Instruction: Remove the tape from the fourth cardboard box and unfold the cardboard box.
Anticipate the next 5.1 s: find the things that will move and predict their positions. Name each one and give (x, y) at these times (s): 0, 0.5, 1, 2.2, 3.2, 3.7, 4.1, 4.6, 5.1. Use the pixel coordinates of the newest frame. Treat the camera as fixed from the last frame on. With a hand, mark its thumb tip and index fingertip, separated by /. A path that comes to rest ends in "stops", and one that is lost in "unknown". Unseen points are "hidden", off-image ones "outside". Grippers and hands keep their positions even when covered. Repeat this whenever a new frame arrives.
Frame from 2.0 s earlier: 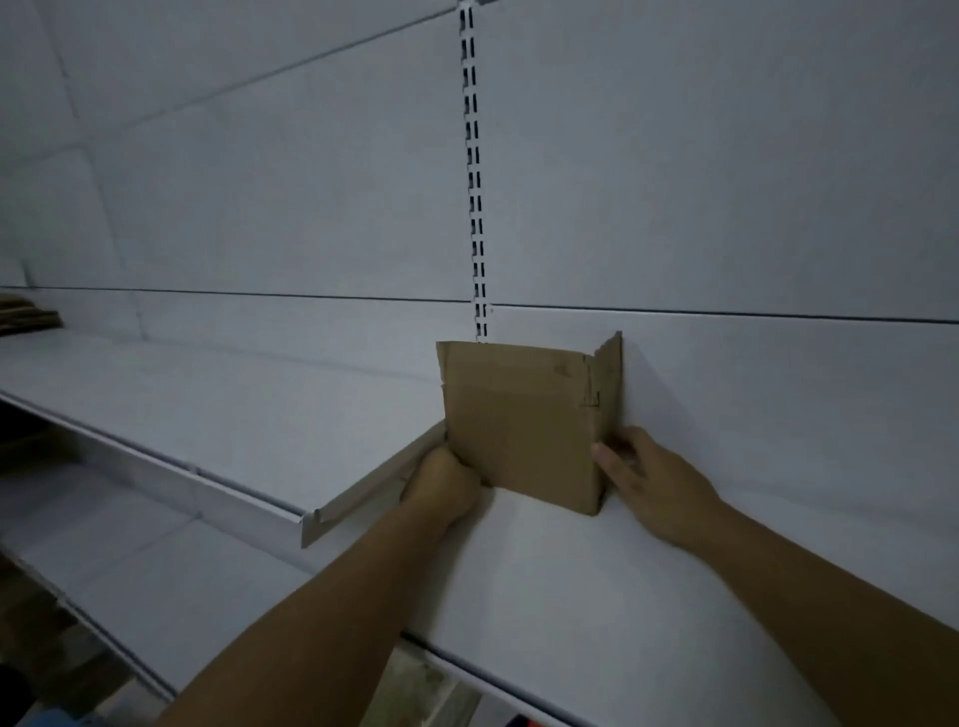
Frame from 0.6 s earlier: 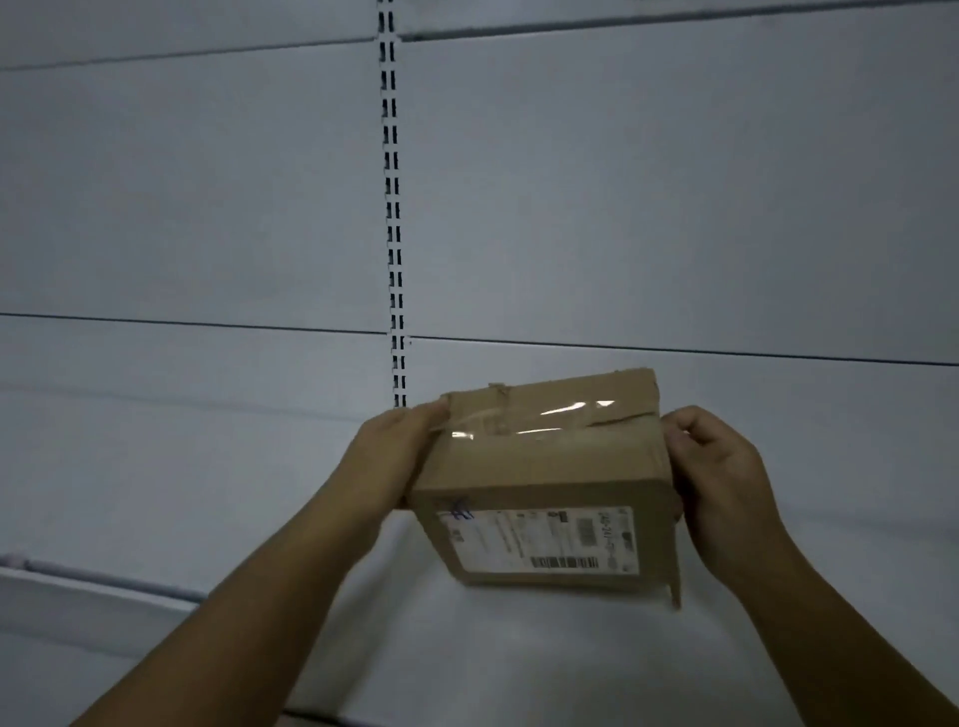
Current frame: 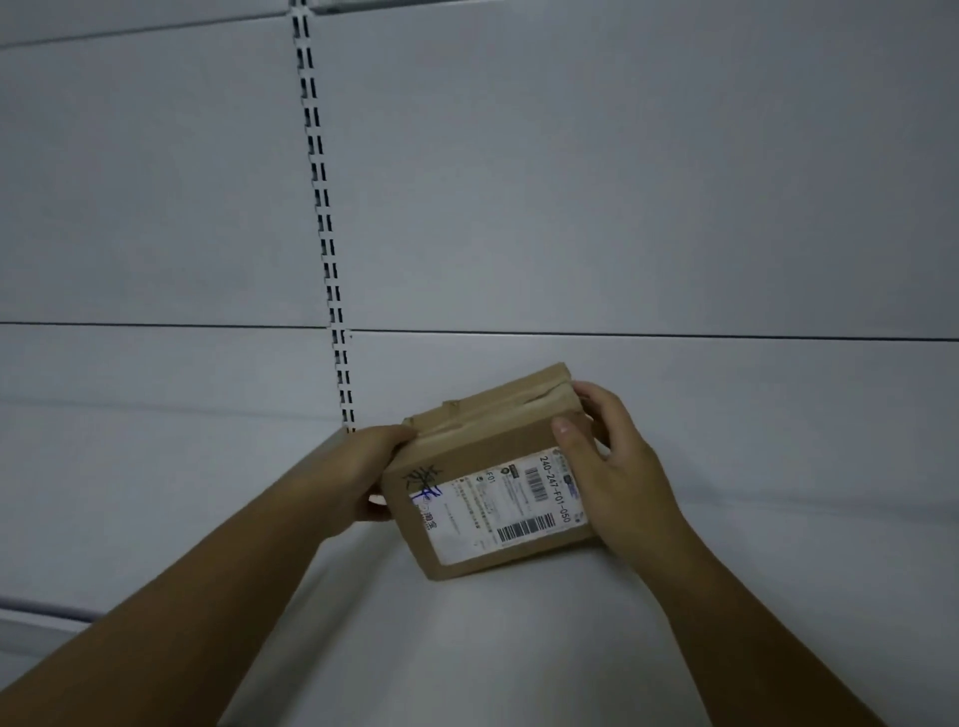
small brown cardboard box: (491, 477) (484, 563) (491, 568) (491, 568) (527, 561) (562, 539) (581, 543) (605, 537) (749, 524)
strip of clear tape: (487, 415) (490, 481) (503, 519) (512, 414) (652, 348) (627, 458) (686, 482) (853, 481) outside
left hand: (415, 431)/(429, 454) (429, 466)/(464, 451) (466, 513)/(518, 485) (457, 603)/(484, 443) (567, 532)/(569, 484) (585, 428)/(577, 419) (610, 443)/(595, 450) (626, 430)/(630, 379) outside
right hand: (559, 414)/(563, 381) (568, 418)/(558, 408) (521, 464)/(504, 460) (541, 369)/(529, 388) (639, 312)/(629, 336) (619, 423)/(627, 444) (662, 438)/(712, 470) (857, 466)/(851, 472) outside

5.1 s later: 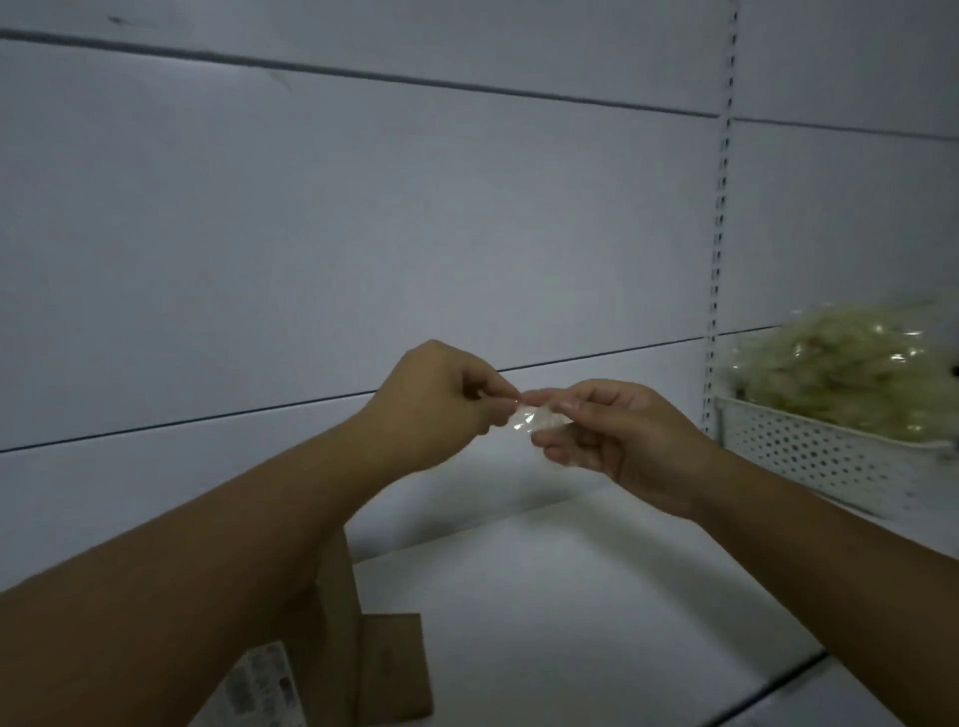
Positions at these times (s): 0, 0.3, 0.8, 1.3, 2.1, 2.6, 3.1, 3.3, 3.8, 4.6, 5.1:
small brown cardboard box: (312, 648) (312, 648) (312, 648) (312, 648) (312, 648) (312, 648) (279, 699) (222, 720) (262, 699) (363, 720) (369, 714)
strip of clear tape: (530, 418) (677, 367) (887, 253) (854, 362) hidden hidden hidden hidden hidden hidden hidden
left hand: (515, 399)/(523, 398) (660, 336)/(670, 350) (805, 258)/(797, 238) (856, 355)/(800, 356) (787, 344)/(752, 321) (559, 383)/(534, 387) (232, 581)/(228, 583) (218, 635)/(214, 562) (331, 699)/(329, 588) (280, 646)/(149, 603) outside/(260, 587)
right hand: (562, 407)/(544, 412) (711, 349)/(696, 345) outside (899, 367)/(867, 350) (910, 289)/(905, 259) (648, 416)/(616, 398) (347, 516)/(325, 470) (319, 534)/(305, 485) (336, 506)/(336, 485) (405, 535)/(412, 524) (412, 534)/(392, 518)

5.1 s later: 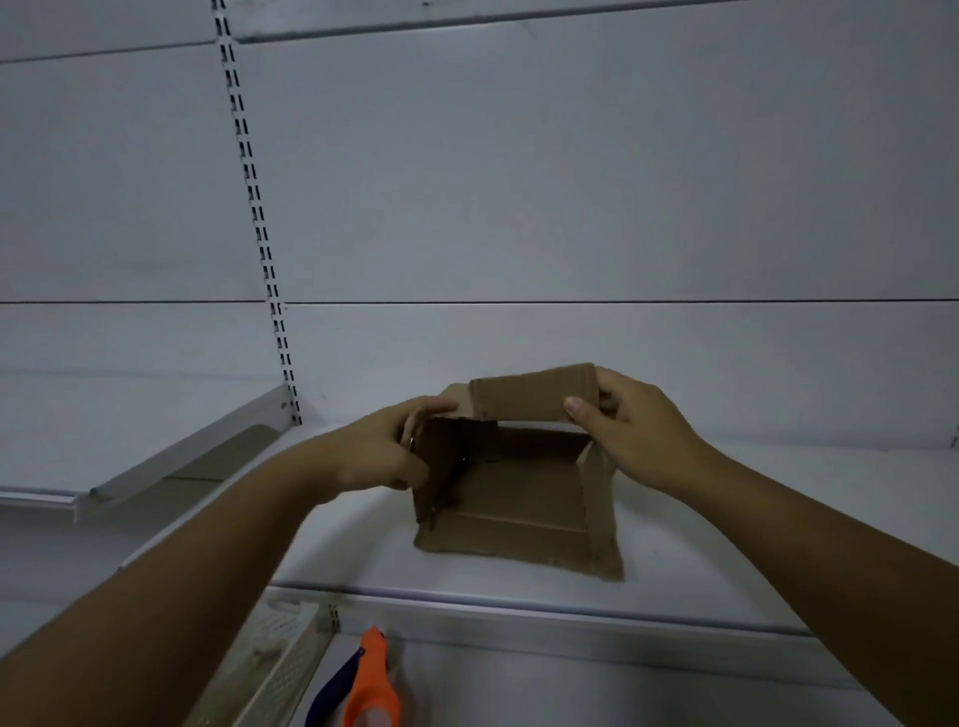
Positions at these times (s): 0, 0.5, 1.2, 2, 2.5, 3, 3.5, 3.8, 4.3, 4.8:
small brown cardboard box: (517, 472) (494, 467) (486, 462) (515, 473) (583, 491) (558, 408) (570, 476) (556, 467) (551, 466) (521, 489)
left hand: (428, 480)/(463, 406) (396, 444)/(388, 449) (402, 426)/(415, 469) (475, 451)/(477, 456) (519, 449)/(547, 455) (529, 445)/(521, 358) (612, 422)/(580, 451) (635, 394)/(593, 428) (604, 414)/(548, 452) (504, 503)/(490, 475)
right hand: (566, 396)/(554, 386) (477, 504)/(463, 483) (464, 431)/(474, 404) (454, 439)/(477, 400) (518, 488)/(541, 456) (696, 426)/(617, 375) (640, 436)/(631, 410) (603, 452)/(620, 413) (641, 467)/(610, 420) (559, 477)/(594, 442)

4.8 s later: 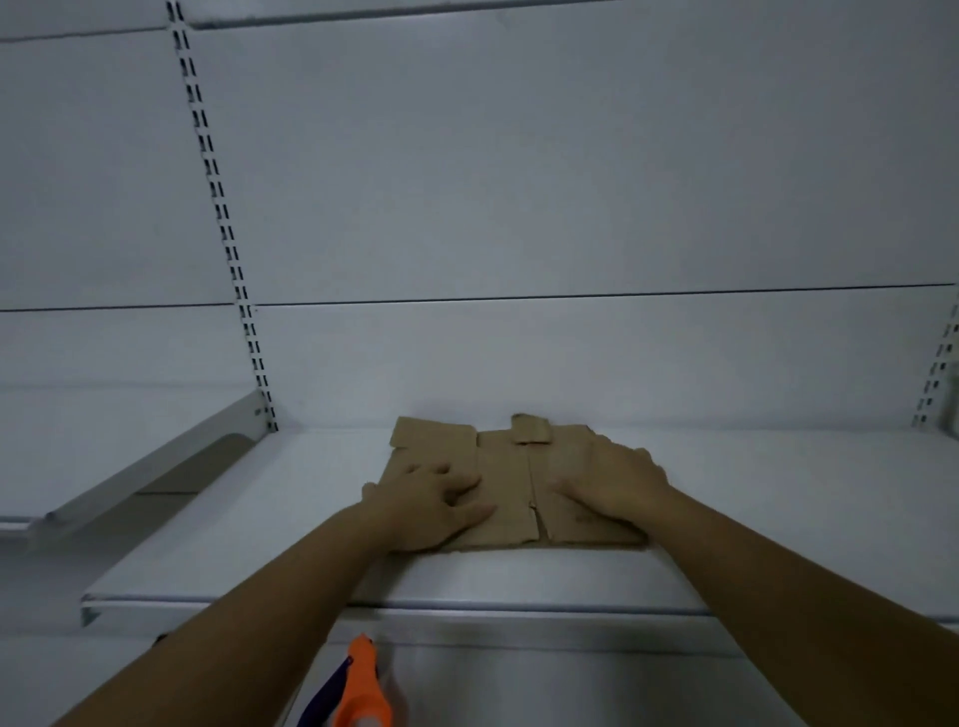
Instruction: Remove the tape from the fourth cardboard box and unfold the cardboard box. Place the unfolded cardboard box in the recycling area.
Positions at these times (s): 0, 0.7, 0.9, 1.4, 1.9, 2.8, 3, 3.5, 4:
small brown cardboard box: (509, 487) (601, 502) (772, 506) outside outside outside outside outside outside
left hand: (492, 502)/(476, 474) (511, 437)/(520, 445) (660, 425)/(662, 438) outside outside outside outside outside outside
right hand: (547, 473)/(579, 436) (695, 451)/(696, 447) (933, 471)/(909, 459) unknown

